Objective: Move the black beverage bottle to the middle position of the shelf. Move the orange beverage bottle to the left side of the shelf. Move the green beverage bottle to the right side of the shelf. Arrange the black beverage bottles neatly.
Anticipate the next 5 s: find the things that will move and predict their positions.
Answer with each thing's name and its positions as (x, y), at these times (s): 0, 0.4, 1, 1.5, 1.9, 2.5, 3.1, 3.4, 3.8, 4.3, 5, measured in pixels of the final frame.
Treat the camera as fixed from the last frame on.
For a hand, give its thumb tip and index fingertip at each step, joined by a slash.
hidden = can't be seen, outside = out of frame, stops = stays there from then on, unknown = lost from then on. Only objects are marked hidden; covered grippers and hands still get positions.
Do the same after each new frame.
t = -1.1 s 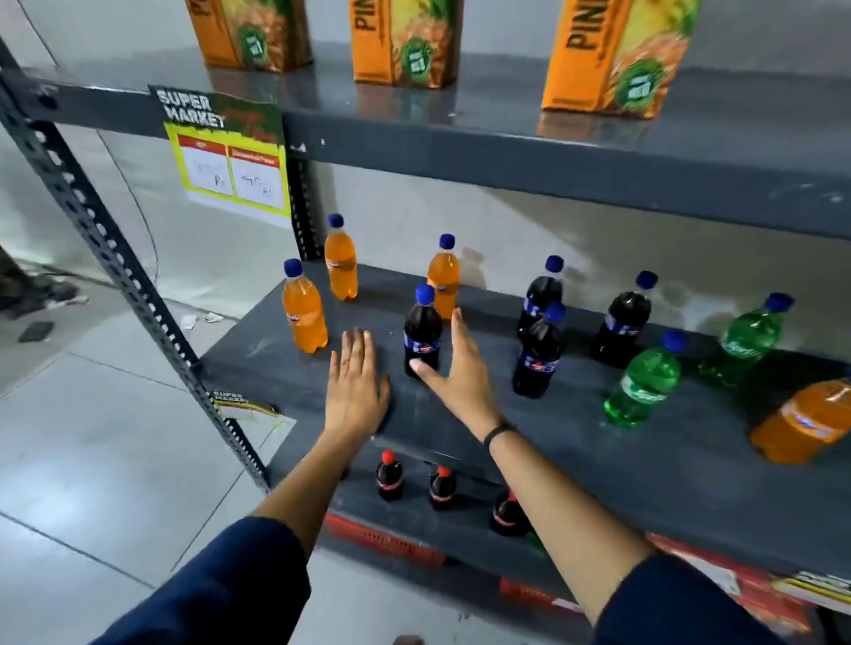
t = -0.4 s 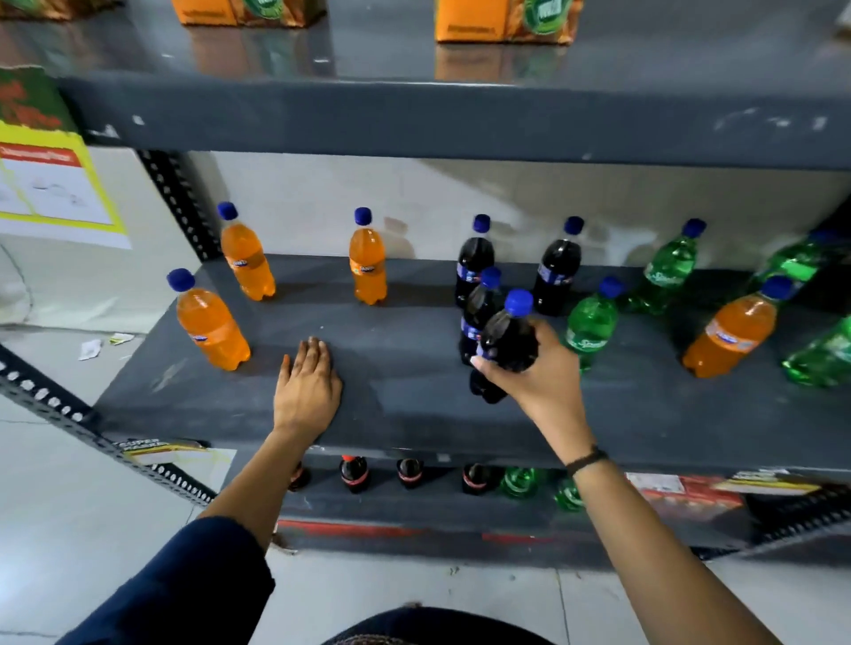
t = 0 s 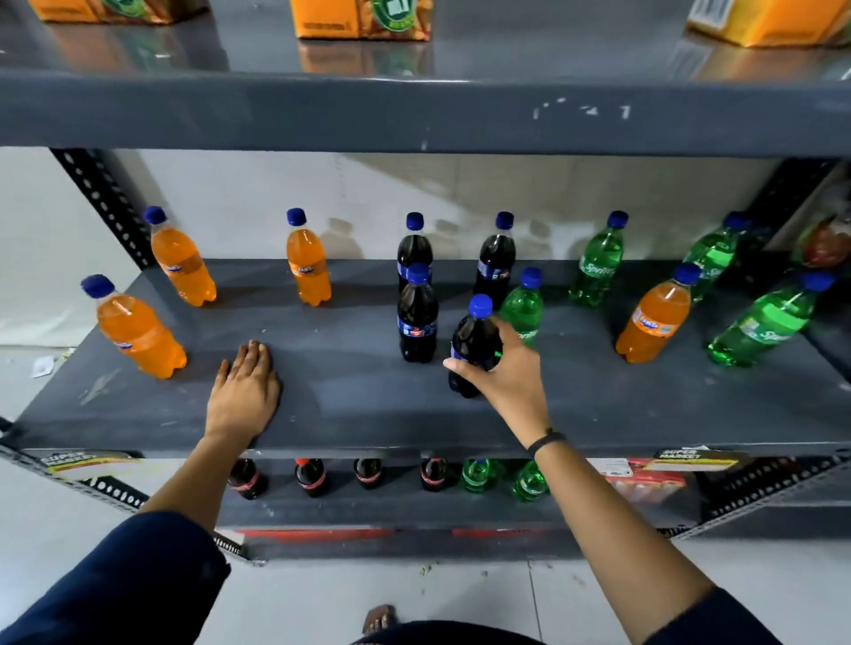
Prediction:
black Pepsi bottle with blue cap: (473, 348) (473, 349) (473, 349) (473, 349) (473, 349) (473, 349) (473, 349) (473, 349) (473, 349) (472, 344) (502, 320)
orange Fanta bottle with blue cap: (656, 317) (656, 317) (618, 355) (310, 301) (303, 315) stops
green Sprite bottle with blue cap: (521, 310) (521, 310) (521, 310) (521, 310) (521, 310) (521, 310) (572, 313) (639, 319) stops
left hand: (270, 372)/(257, 345) (270, 373)/(259, 345) (269, 373)/(258, 345) (270, 373)/(259, 344) (268, 372)/(256, 344) (390, 367)/(379, 331) (388, 363)/(378, 336) (387, 364)/(378, 336) (388, 364)/(378, 336) (388, 363)/(379, 335) (423, 371)/(386, 339)
right hand: (447, 362)/(481, 318) (617, 310)/(691, 298) (569, 381)/(612, 353) (289, 330)/(321, 300) (283, 342)/(314, 307) (529, 358)/(551, 342) (544, 329)/(573, 303) (609, 329)/(644, 306) (616, 352)/(677, 320) (455, 382)/(477, 335) (481, 360)/(525, 320)

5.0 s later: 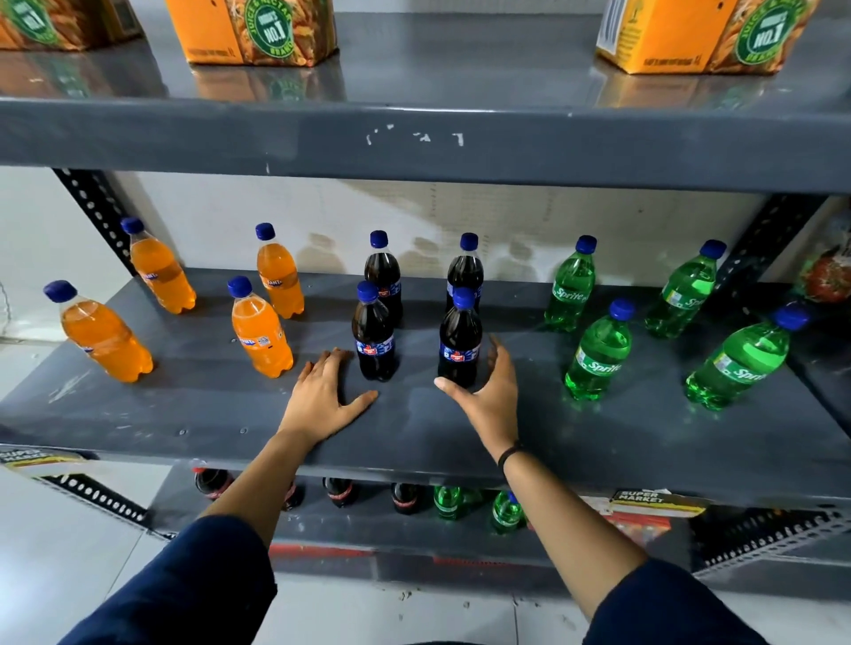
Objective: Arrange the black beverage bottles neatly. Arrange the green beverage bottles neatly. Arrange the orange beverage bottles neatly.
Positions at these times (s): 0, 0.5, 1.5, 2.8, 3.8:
green Sprite bottle with blue cap: (600, 354) (600, 354) (600, 354) (609, 357) (553, 363)
left hand: (376, 389)/(347, 355) (396, 367)/(353, 355) (400, 405)/(371, 397) (611, 395)/(563, 366) (148, 380)/(93, 376)
right hand: (435, 382)/(487, 343) (437, 376)/(474, 367) (510, 398)/(544, 393) (691, 397)/(739, 380) (252, 398)/(301, 354)

